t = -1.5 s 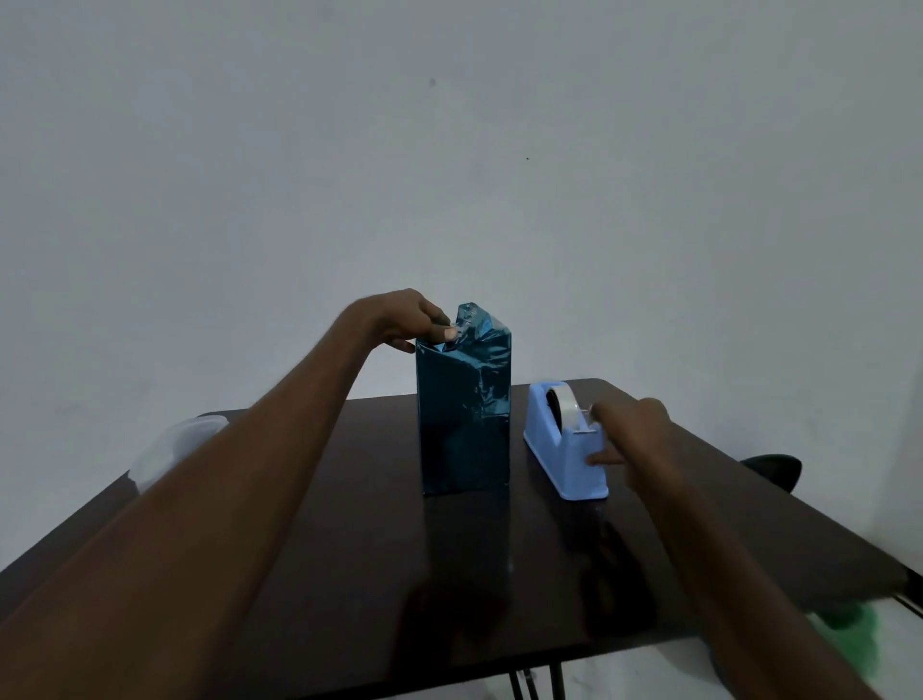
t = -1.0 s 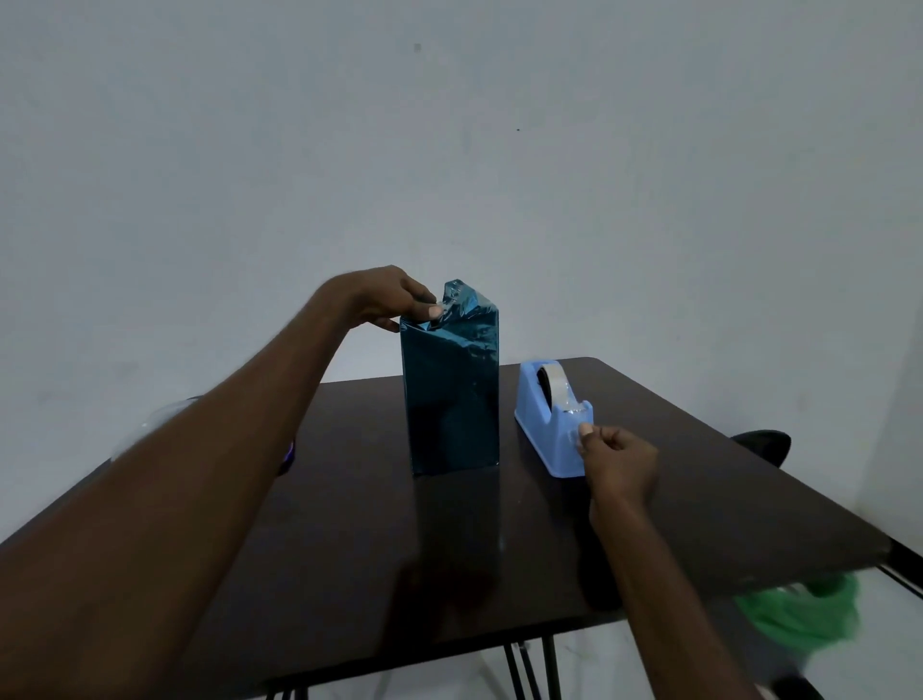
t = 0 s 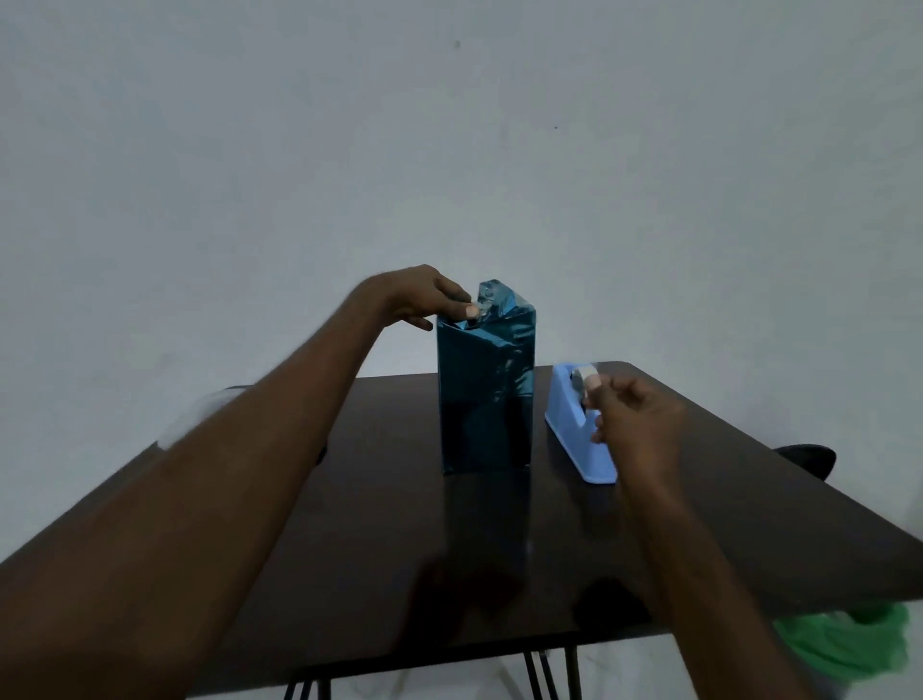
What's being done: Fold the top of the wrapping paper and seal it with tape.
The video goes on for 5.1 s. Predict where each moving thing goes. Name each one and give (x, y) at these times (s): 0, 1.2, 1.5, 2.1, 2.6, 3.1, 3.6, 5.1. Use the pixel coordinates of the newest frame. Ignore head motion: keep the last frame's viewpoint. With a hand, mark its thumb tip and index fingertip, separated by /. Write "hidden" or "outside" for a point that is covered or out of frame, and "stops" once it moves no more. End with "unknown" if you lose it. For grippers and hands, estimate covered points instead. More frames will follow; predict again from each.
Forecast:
box wrapped in teal foil paper: (486, 387) (484, 386) (485, 385) (486, 386) (485, 386) (473, 373) (465, 375) (475, 381)
strip of clear tape: (586, 377) (479, 299) (481, 293) hidden hidden hidden hidden hidden
left hand: (476, 311)/(471, 303) (475, 307)/(468, 299) (472, 308)/(469, 300) (473, 309)/(472, 303) (474, 310)/(470, 302) (454, 268)/(451, 295) (451, 333)/(452, 291) (436, 297)/(437, 299)
right hand: (593, 382)/(588, 395) (482, 293)/(500, 279) (488, 282)/(506, 272) (500, 309)/(510, 327) (501, 301)/(506, 318) (511, 276)/(480, 280) (500, 330)/(481, 308) (486, 271)/(492, 306)

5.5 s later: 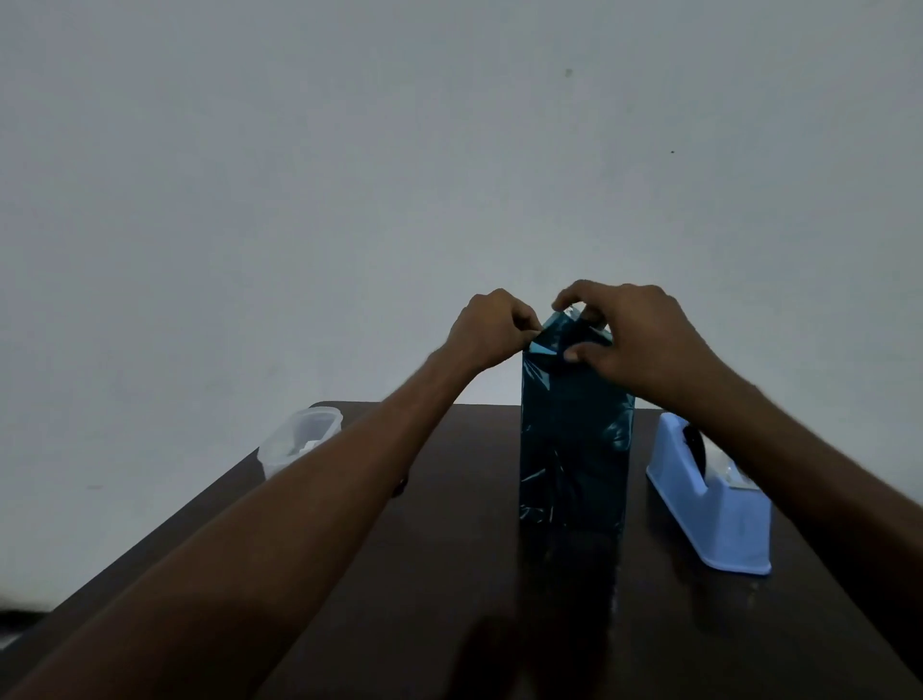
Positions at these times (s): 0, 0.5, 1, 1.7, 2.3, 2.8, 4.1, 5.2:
left hand: (533, 335)/(539, 340) (536, 336)/(537, 340) (537, 338)/(534, 342) (542, 341)/(537, 341) (545, 337)/(552, 335) (558, 337)/(551, 348) (583, 350)/(578, 337) (588, 352)/(582, 344)
right hand: (563, 352)/(557, 312) (570, 330)/(564, 327) (549, 340)/(554, 334) (595, 292)/(568, 306) (613, 312)/(616, 336) (592, 342)/(599, 328) (636, 332)/(618, 349) (758, 475)/(754, 483)

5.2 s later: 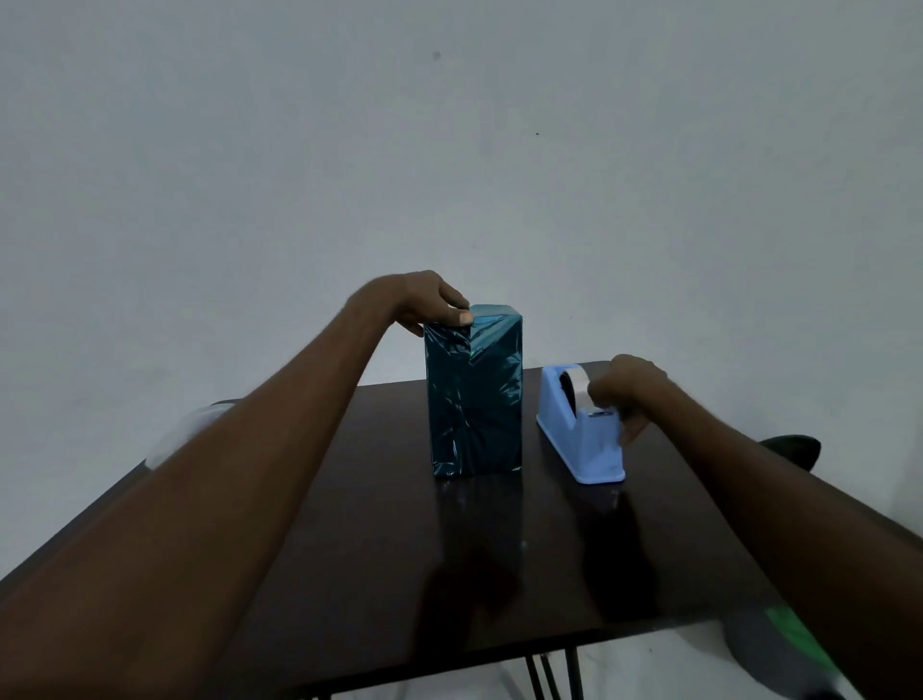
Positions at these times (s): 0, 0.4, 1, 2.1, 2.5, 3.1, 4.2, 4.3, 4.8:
strip of clear tape: hidden (600, 394) (603, 440) (478, 306) (487, 309) hidden hidden hidden hidden
left hand: (473, 318)/(469, 312) (481, 318)/(478, 313) (478, 320)/(476, 310) (480, 319)/(474, 311) (482, 321)/(474, 310) (477, 318)/(468, 289) (484, 369)/(475, 295) (487, 336)/(485, 297) (469, 276)/(471, 266)
right hand: (612, 404)/(609, 411) (606, 374)/(612, 380) (611, 437)/(606, 457) (477, 300)/(494, 301) (499, 309)/(520, 296) (476, 315)/(492, 330) (535, 309)/(500, 294) (530, 331)/(499, 305) (494, 301)/(495, 314)

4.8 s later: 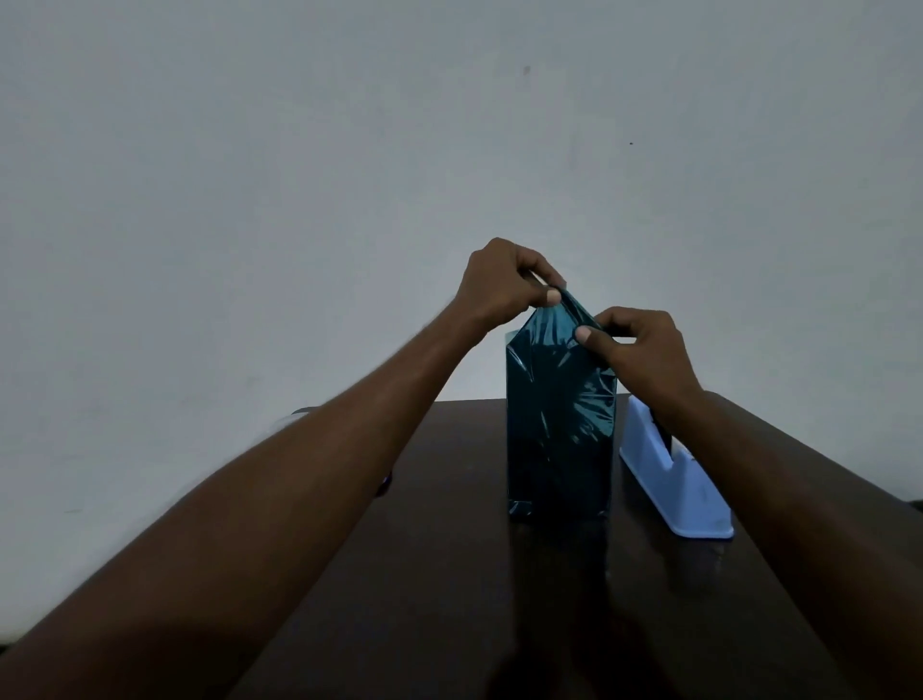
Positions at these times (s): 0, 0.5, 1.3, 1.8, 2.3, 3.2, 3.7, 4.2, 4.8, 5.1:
left hand: (556, 299)/(558, 288) (552, 269)/(547, 275) (557, 297)/(551, 298) (557, 299)/(550, 298) (548, 271)/(532, 264) (536, 299)/(535, 296) (536, 296)/(535, 300) (542, 296)/(540, 307) (538, 304)/(537, 307) (541, 311)/(534, 312)
right hand: (582, 326)/(582, 340) (577, 327)/(579, 340) (590, 325)/(584, 339) (574, 312)/(574, 320) (546, 288)/(549, 287) (546, 285)/(547, 288) (570, 304)/(578, 317) (575, 317)/(576, 325) (579, 323)/(585, 336) (582, 320)/(587, 333)

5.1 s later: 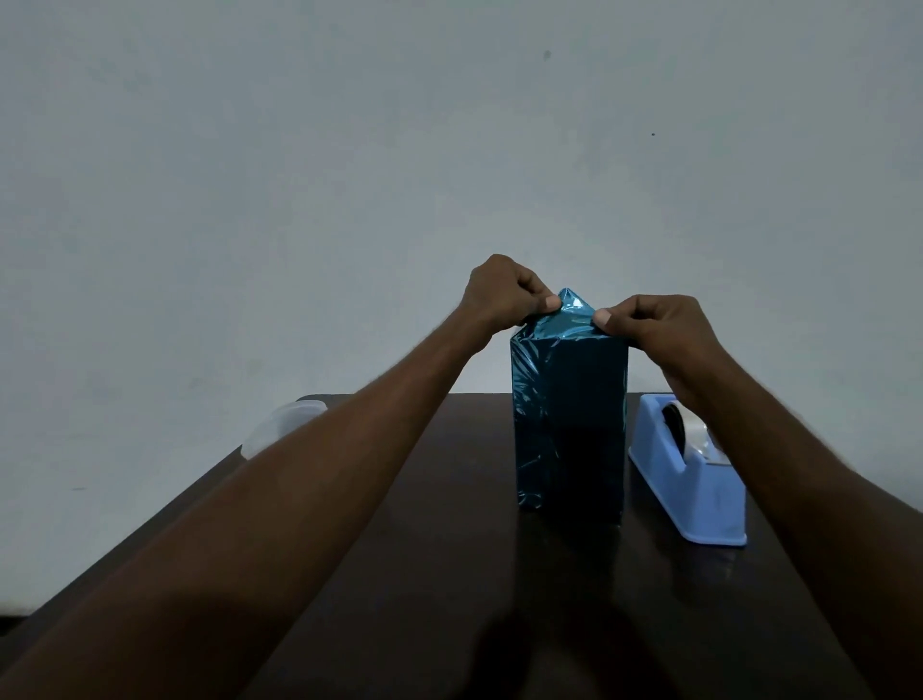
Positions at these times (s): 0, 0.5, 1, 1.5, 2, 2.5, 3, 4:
left hand: (555, 304)/(548, 305) (551, 312)/(542, 313) (549, 322)/(545, 326) (549, 326)/(558, 326) (540, 330)/(550, 320) (561, 320)/(585, 312) (561, 368)/(572, 319) (591, 382)/(594, 324)
right hand: (598, 315)/(603, 329) (590, 321)/(597, 334) (599, 325)/(595, 317) (606, 324)/(578, 325) (607, 327)/(573, 321) (606, 336)/(571, 325) (611, 329)/(599, 319) (716, 451)/(704, 452)

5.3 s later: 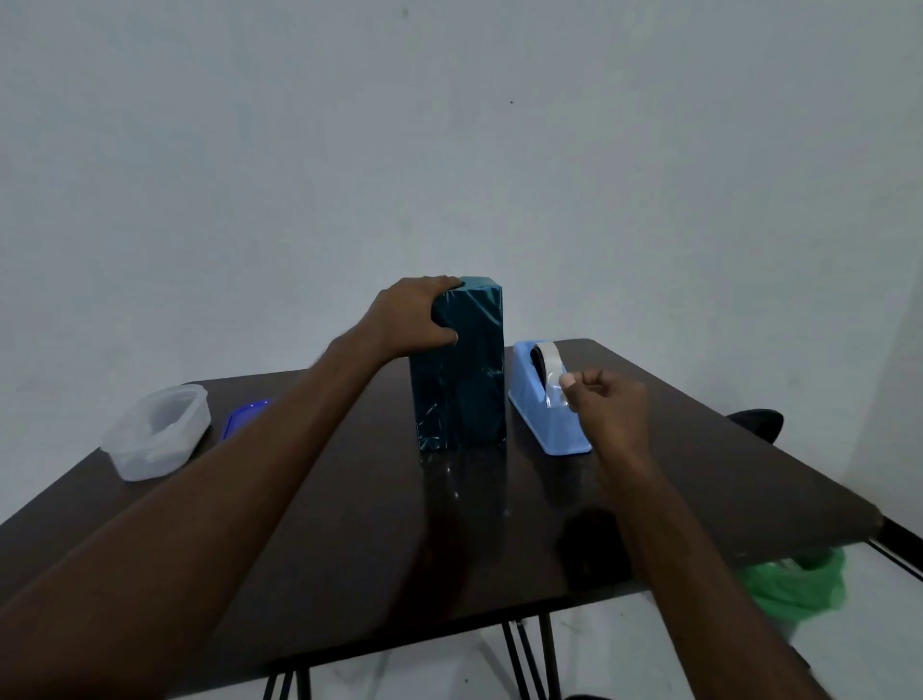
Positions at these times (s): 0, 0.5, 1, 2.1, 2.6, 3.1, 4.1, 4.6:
strip of clear tape: (558, 388) (482, 260) (462, 282) hidden hidden hidden hidden hidden
left hand: (458, 336)/(461, 281) (451, 334)/(456, 277) (451, 335)/(453, 299) (446, 335)/(457, 293) (462, 332)/(462, 284) stops
right hand: (565, 376)/(565, 391) (487, 262)/(489, 263) (469, 283)/(495, 273) (532, 287)/(534, 312) (571, 365)/(571, 362) (567, 355)/(574, 356) (575, 398)/(576, 406) (577, 414)/(576, 424)

